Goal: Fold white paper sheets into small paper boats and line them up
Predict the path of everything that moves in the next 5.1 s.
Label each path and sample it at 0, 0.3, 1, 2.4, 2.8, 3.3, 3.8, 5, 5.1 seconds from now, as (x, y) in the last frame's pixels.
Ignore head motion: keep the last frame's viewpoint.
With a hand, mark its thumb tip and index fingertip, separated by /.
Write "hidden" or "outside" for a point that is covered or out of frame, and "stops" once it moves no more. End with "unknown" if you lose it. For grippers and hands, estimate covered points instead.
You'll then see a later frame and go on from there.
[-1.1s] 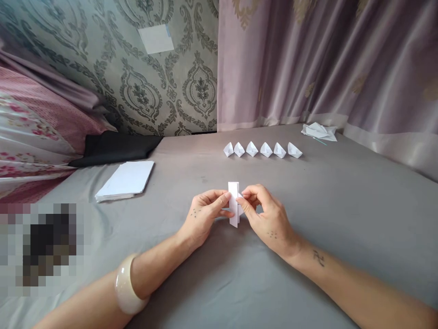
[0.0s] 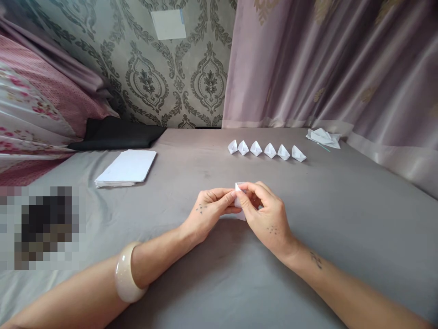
white paper being folded into a boat: (238, 201) (239, 202) (239, 197) (238, 208) (238, 212) (236, 215) (235, 219) (238, 219) (240, 220)
left hand: (239, 192)/(247, 192) (240, 194)/(248, 194) (241, 192)/(247, 190) (237, 189)/(236, 189) (237, 191)/(237, 197) (235, 194)/(233, 198) (234, 193)/(235, 198) (239, 193)/(238, 199) (240, 194)/(238, 200)
right hand: (241, 193)/(237, 189) (241, 192)/(237, 192) (242, 191)/(236, 194) (238, 193)/(234, 195) (239, 192)/(237, 193) (237, 197)/(235, 197) (243, 201)/(233, 197) (238, 197)/(233, 203) (238, 198)/(234, 203)

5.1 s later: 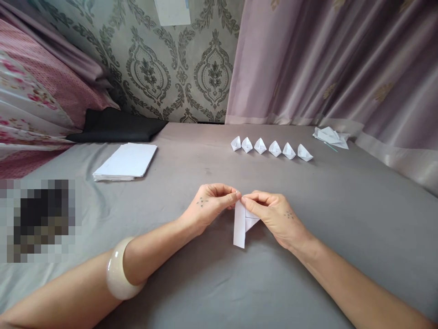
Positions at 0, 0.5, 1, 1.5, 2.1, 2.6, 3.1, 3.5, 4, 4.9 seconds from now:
white paper being folded into a boat: (242, 221) (245, 222) (239, 211) (251, 186) (241, 198) (246, 197) (247, 203) (248, 206) (249, 207) (243, 206)
left hand: (243, 194)/(241, 200) (244, 198)/(242, 200) (234, 190)/(230, 190) (235, 202)/(239, 196) (239, 189)/(240, 193) (242, 190)/(246, 195) (243, 194)/(248, 194) (244, 194)/(248, 195) (244, 194)/(247, 196) (239, 188)/(243, 192)
right hand: (242, 198)/(237, 203) (244, 201)/(243, 204) (258, 207)/(236, 188) (245, 199)/(241, 202) (243, 199)/(244, 203) (253, 196)/(248, 195) (250, 195)/(249, 196) (252, 196)/(249, 195) (257, 199)/(247, 196) (254, 206)/(242, 201)

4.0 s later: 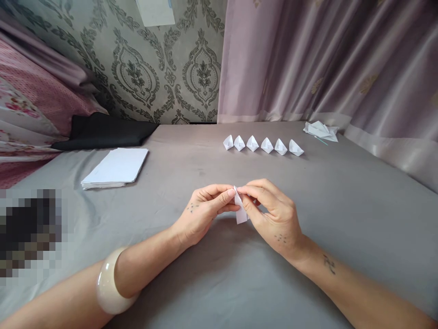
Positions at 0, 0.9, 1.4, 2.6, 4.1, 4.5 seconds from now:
left hand: (235, 192)/(239, 194) (230, 187)/(234, 191) (231, 186)/(235, 191) (237, 192)/(238, 196) (234, 189)/(234, 194) (235, 190)/(229, 192)
right hand: (248, 196)/(237, 194) (246, 204)/(234, 199) (246, 193)/(238, 198) (241, 198)/(236, 203) (239, 196)/(232, 189) (237, 193)/(233, 188)

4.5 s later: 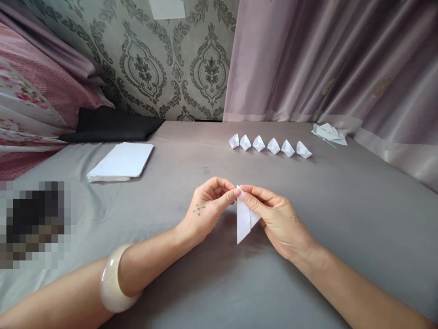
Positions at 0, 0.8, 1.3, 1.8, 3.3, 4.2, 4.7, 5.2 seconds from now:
white paper being folded into a boat: (244, 215) (235, 207) (241, 188) (236, 189) (249, 178) (238, 179) (240, 174) (234, 172)
left hand: (242, 190)/(236, 192) (236, 185)/(232, 189) (246, 164)/(238, 174) (240, 161)/(232, 176) (247, 169)/(244, 177) (243, 177)/(239, 177) (237, 177)/(236, 178) (236, 174)/(235, 164)
right hand: (245, 194)/(240, 189) (232, 189)/(231, 195) (240, 168)/(240, 177) (241, 169)/(242, 186) (251, 163)/(245, 171) (244, 171)/(238, 167) (244, 179)/(239, 166) (243, 175)/(236, 169)

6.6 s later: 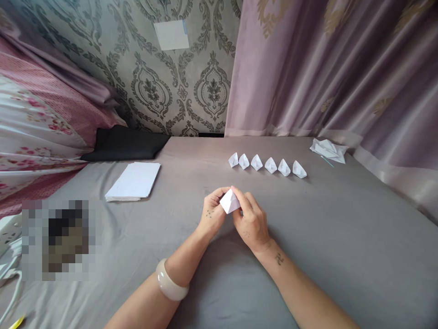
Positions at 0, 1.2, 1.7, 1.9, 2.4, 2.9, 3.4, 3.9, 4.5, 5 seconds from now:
white paper being folded into a boat: (229, 201) (228, 206) (234, 202) (235, 202) (235, 202) (234, 208) stops
left hand: (236, 198)/(237, 193) (233, 194)/(234, 195) (234, 194)/(235, 199) (234, 195)/(235, 200) (235, 196)/(235, 202) (228, 202)/(225, 213) (227, 204)/(232, 206) (226, 215)/(232, 215) (230, 214)/(233, 213) (227, 210)/(230, 213)
right hand: (239, 202)/(233, 188) (232, 197)/(229, 198) (236, 196)/(233, 198) (239, 194)/(234, 198) (236, 198)/(234, 198) (236, 202)/(235, 207) (239, 206)/(231, 206) (248, 224)/(231, 212) (239, 220)/(232, 211) (240, 214)/(234, 213)

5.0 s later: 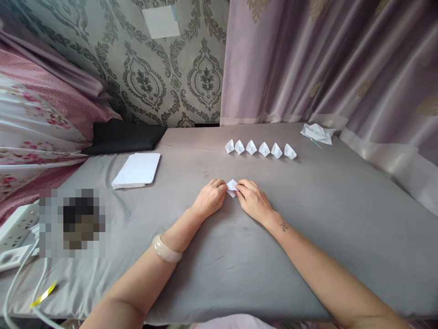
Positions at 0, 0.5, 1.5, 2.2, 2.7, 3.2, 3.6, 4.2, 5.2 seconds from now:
left hand: (226, 189)/(229, 192) (224, 185)/(225, 188) (224, 187)/(232, 185) (225, 193)/(231, 188) (226, 196)/(237, 188) (228, 199)/(234, 193) (227, 199)/(235, 190) (226, 199)/(234, 188) (218, 195)/(220, 196)
right hand: (237, 191)/(232, 191) (239, 185)/(238, 190) (242, 185)/(244, 188) (243, 187)/(241, 188) (248, 190)/(243, 189) (242, 188)/(242, 191) (243, 186)/(242, 189) (245, 184)/(246, 189) (229, 196)/(232, 184)

